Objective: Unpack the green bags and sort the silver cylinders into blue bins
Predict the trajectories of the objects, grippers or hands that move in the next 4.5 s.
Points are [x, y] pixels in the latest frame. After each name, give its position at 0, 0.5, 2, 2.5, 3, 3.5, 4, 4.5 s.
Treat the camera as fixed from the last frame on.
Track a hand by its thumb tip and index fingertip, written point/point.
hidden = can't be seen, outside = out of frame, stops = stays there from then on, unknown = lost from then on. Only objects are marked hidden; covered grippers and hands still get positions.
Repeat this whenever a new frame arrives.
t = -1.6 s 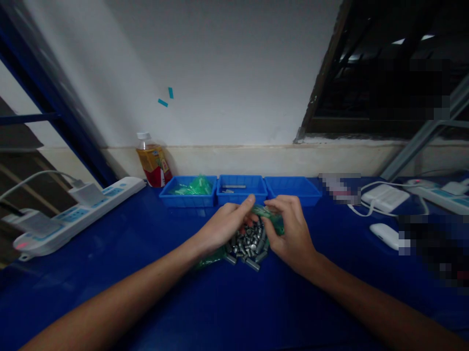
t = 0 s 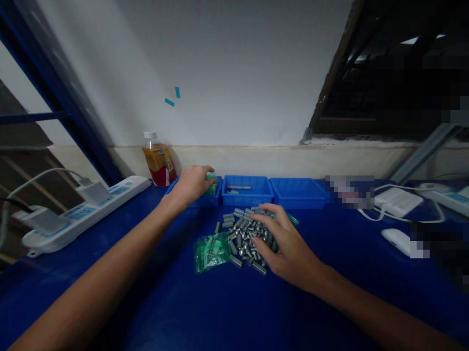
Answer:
green plastic bag: [212, 251] [212, 251] [260, 223] [179, 178] [183, 183] [184, 185] [184, 184] [190, 185]
left hand: [216, 180]/[213, 172] [220, 177]/[217, 167] [249, 217]/[252, 226] [174, 174]/[172, 174] [179, 181]/[178, 181] [183, 185]/[179, 178] [181, 187]/[182, 176] [191, 185]/[188, 175]
right hand: [257, 239]/[250, 218] [219, 269]/[213, 234] [265, 227]/[251, 219] [256, 237]/[244, 220] [282, 214]/[283, 212] [279, 217]/[279, 211] [276, 218]/[279, 211] [277, 218]/[276, 206]

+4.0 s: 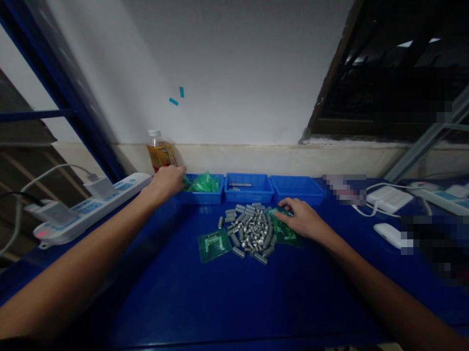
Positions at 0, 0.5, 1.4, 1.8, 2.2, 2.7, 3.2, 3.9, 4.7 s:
green plastic bag: [188, 182] [194, 183] [204, 175] [190, 183] hidden hidden hidden hidden hidden
green plastic bag: [215, 246] [215, 246] [215, 246] [215, 246] [215, 246] [219, 252] [232, 227] [262, 207] [258, 220]
left hand: [185, 185]/[186, 175] [194, 183]/[191, 174] [207, 174]/[201, 168] [191, 179]/[185, 182] [204, 196]/[197, 199] [210, 231]/[211, 228] [235, 237]/[229, 226] [264, 217]/[257, 207] [242, 223]/[259, 216]
right hand: [276, 214]/[279, 208] [277, 214]/[277, 203] [257, 231]/[250, 228] [253, 231]/[247, 231] [248, 240]/[243, 239] [246, 240]/[239, 239] [247, 237]/[245, 214] [266, 209]/[265, 210] [266, 215]/[267, 205]

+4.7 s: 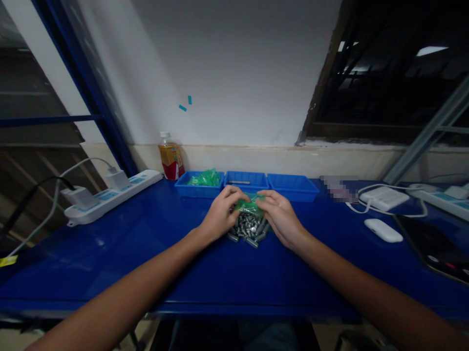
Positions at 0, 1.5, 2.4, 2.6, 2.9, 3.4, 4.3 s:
green plastic bag: [249, 206] [195, 178] [210, 176] [211, 177] hidden hidden hidden
silver cylinder: hidden [218, 213] [218, 213] [218, 213] [218, 211] [239, 212] hidden
left hand: [235, 209]/[250, 203] [196, 176]/[190, 176] [210, 182]/[209, 179] [211, 176]/[212, 169] [221, 219]/[217, 213] [237, 206]/[233, 219] [224, 213]/[226, 208]
right hand: [255, 199]/[258, 194] [248, 211]/[244, 210] [249, 217]/[245, 206] [245, 220]/[240, 215] [246, 218]/[242, 215] [240, 218]/[234, 213] [244, 184]/[247, 180]

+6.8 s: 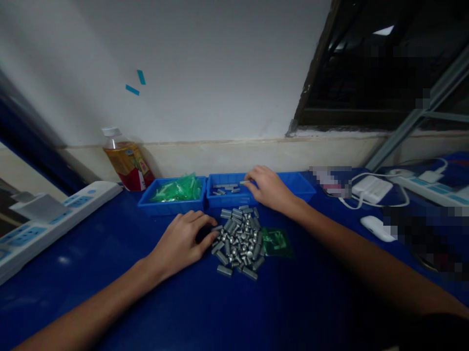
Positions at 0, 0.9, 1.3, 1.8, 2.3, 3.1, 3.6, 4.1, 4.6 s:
silver cylinder: hidden [215, 227] [220, 224] [245, 202] [235, 186] hidden hidden hidden hidden
left hand: [217, 231]/[216, 228] [213, 225]/[212, 228] [217, 219]/[218, 228] unknown
right hand: [243, 184]/[244, 185] [225, 184]/[224, 186] [220, 234]/[217, 228] [245, 204]/[242, 205] [239, 183]/[237, 183] [235, 180]/[230, 182] [230, 185]/[233, 189] [232, 183]/[234, 188] [217, 221]/[218, 220]

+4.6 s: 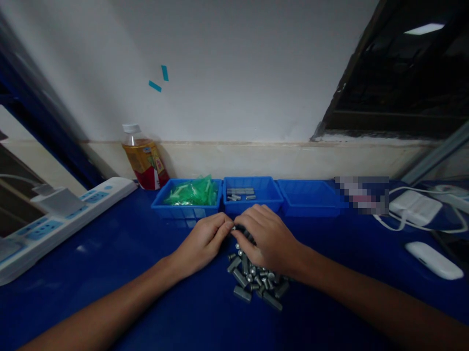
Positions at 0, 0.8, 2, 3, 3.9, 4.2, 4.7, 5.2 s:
left hand: [233, 222]/[229, 238] [239, 246]/[241, 246] [223, 253]/[237, 238] [228, 244]/[232, 246] [246, 234]/[246, 235] [242, 231]/[248, 234] [242, 246]/[246, 250] [248, 240]/[248, 241]
right hand: [235, 232]/[236, 230] [305, 198]/[303, 207] [304, 195]/[303, 199] [296, 205]/[291, 208] [307, 199]/[303, 202] [302, 203]/[297, 206] [274, 245]/[268, 242] [269, 248]/[263, 242]

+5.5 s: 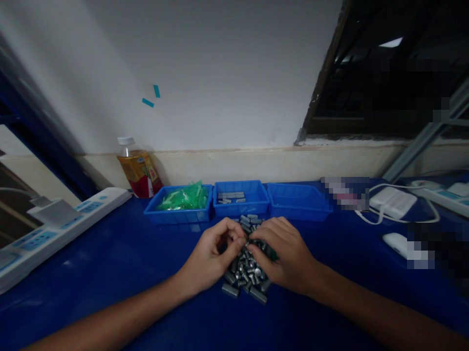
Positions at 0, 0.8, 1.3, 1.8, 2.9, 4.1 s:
left hand: [250, 240]/[244, 242] [230, 238]/[237, 239] [230, 244]/[233, 244] [231, 244]/[235, 245] [231, 258]/[228, 253] unknown
right hand: [252, 245]/[252, 243] [288, 199]/[283, 197] [278, 207]/[273, 201] [249, 246]/[245, 238] [281, 203]/[281, 205] [252, 248]/[250, 243]

